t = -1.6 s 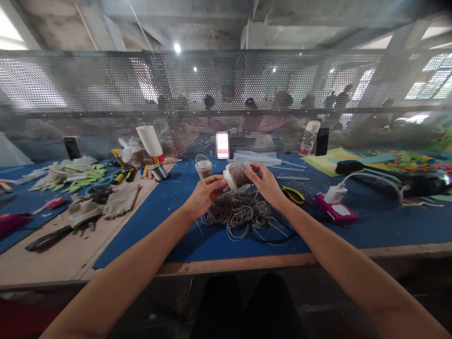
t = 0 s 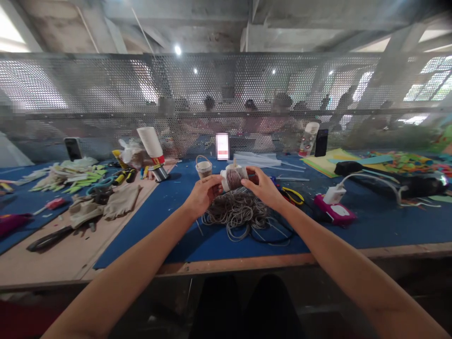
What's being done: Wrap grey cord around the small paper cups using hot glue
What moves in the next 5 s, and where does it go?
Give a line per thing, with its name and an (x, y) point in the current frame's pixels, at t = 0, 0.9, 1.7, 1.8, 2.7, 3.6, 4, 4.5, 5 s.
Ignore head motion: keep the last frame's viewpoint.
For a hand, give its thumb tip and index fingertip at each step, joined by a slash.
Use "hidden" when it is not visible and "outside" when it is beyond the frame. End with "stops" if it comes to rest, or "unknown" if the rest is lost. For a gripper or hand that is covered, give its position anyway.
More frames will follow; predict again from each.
cord-wrapped paper cup: (235, 177) (241, 184) (244, 187) (244, 187) (239, 181) (236, 178) (231, 175) stops
blue hot glue gun: (273, 179) (273, 179) (273, 179) (273, 179) (273, 179) (273, 179) (273, 179) (265, 180) (265, 167)
left hand: (222, 178)/(224, 179) (235, 188)/(234, 187) (239, 193)/(239, 193) (239, 193)/(239, 193) (232, 185)/(233, 182) (228, 182)/(228, 181) (222, 178)/(222, 176) stops
right hand: (243, 181)/(243, 169) (246, 177)/(245, 178) (248, 175)/(247, 178) (247, 176)/(247, 178) (248, 173)/(245, 173) (247, 181)/(246, 182) (256, 171)/(255, 171) (268, 182)/(276, 181) (268, 170)/(274, 171)

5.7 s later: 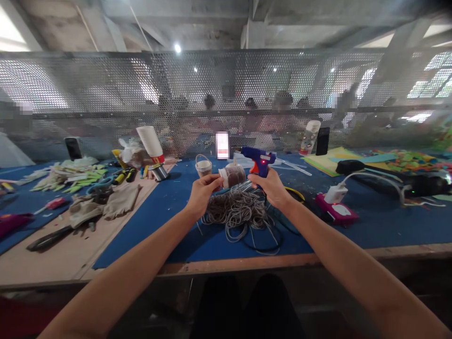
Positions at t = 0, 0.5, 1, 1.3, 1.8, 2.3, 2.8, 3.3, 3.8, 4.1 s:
cord-wrapped paper cup: (233, 175) (235, 179) (228, 174) (226, 170) stops
blue hot glue gun: (259, 159) (251, 168) (251, 167) (253, 161) (244, 173) stops
left hand: (225, 179)/(224, 178) (229, 184)/(229, 182) (221, 176)/(219, 175) (217, 174)/(216, 172) stops
right hand: (249, 176)/(252, 174) (244, 179)/(245, 178) (245, 180)/(245, 180) (247, 177)/(247, 174) (238, 180)/(245, 190) (239, 179)/(243, 184) stops

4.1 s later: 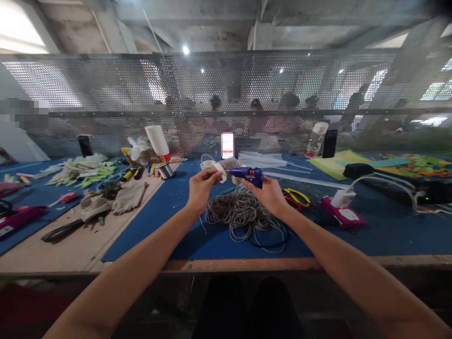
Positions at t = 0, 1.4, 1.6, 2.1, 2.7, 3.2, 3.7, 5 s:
cord-wrapped paper cup: (228, 169) (226, 168) (226, 169) (229, 171) (232, 173) (234, 174) (236, 174) (241, 179)
blue hot glue gun: (250, 175) (249, 176) (251, 174) (256, 167) (271, 171) (273, 174) (265, 178) (265, 178)
left hand: (222, 173)/(221, 173) (220, 171)/(218, 171) (221, 172)/(218, 172) (224, 174)/(221, 173) (226, 176)/(223, 176) (228, 177)/(225, 177) (229, 178)/(227, 178) (236, 184)/(233, 184)
right hand: (244, 181)/(249, 184) (244, 183)/(248, 184) (244, 181)/(249, 185) (253, 173)/(255, 180) (268, 176)/(270, 181) (273, 175)/(279, 182) (274, 173)/(277, 173) (252, 176)/(251, 178)

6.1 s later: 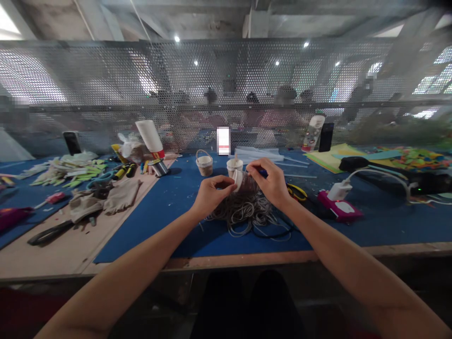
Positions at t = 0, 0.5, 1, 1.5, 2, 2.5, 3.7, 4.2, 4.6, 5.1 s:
cord-wrapped paper cup: (243, 181) (245, 182) (245, 184) (246, 184) (246, 186) (238, 173) (233, 171) (234, 168) (237, 172) (233, 167)
left hand: (236, 186)/(235, 186) (238, 187)/(236, 186) (239, 188)/(237, 188) (239, 189)/(238, 189) (241, 191)/(239, 191) (229, 177)/(228, 177) (225, 173)/(224, 174) (227, 175)/(225, 174) (228, 176)/(229, 176) (225, 174)/(224, 174)
right hand: (251, 169)/(249, 170) (252, 167)/(250, 170) (252, 168)/(250, 169) (251, 168)/(250, 170) (249, 170)/(249, 172) (246, 171)/(246, 166) (249, 176)/(248, 176) (249, 169)/(249, 160) (248, 169)/(247, 162) (248, 171)/(250, 174)

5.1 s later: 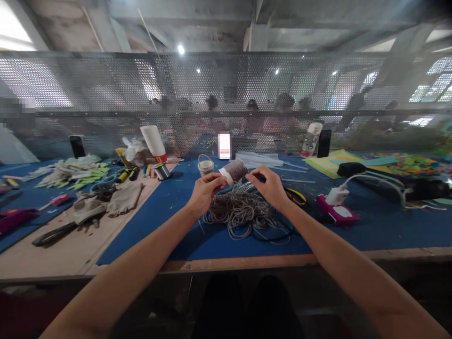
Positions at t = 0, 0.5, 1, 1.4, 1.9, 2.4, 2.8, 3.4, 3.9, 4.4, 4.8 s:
cord-wrapped paper cup: (234, 171) (233, 171) (233, 171) (230, 171) (228, 169) (226, 167) stops
blue hot glue gun: (262, 178) (262, 178) (269, 179) (263, 154) (258, 162) (248, 174) stops
left hand: (226, 178)/(226, 178) (225, 178)/(224, 178) (224, 177)/(223, 177) (221, 175)/(220, 176) (219, 174)/(217, 174) stops
right hand: (248, 175)/(250, 178) (275, 168)/(276, 169) (274, 180)/(282, 185) (270, 158)/(270, 163) (253, 171)/(253, 173) (242, 182)/(244, 181) stops

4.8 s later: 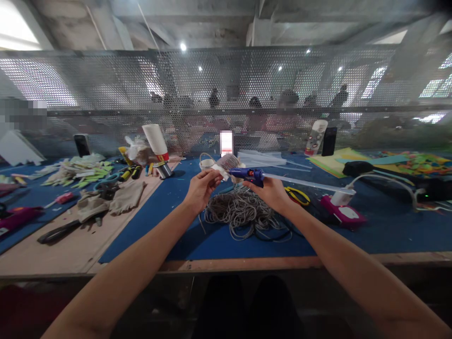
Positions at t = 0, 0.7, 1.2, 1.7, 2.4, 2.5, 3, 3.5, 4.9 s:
blue hot glue gun: (250, 175) (250, 176) (250, 176) (251, 176) (251, 176) (251, 176) (251, 175) (250, 176) (271, 169)
left hand: (220, 172)/(217, 173) (218, 171)/(215, 171) (217, 171)/(214, 171) (220, 171)/(216, 172) (225, 175)/(223, 176) (226, 175)/(224, 176) (226, 177)/(224, 178) (226, 177)/(224, 177) (219, 174)/(218, 173)
right hand: (245, 182)/(248, 180) (245, 183)/(249, 178) (245, 183)/(250, 178) (245, 183)/(249, 178) (245, 182)/(249, 178) (245, 182)/(249, 179) (245, 182)/(250, 179) (245, 182)/(249, 178) (270, 170)/(274, 182)

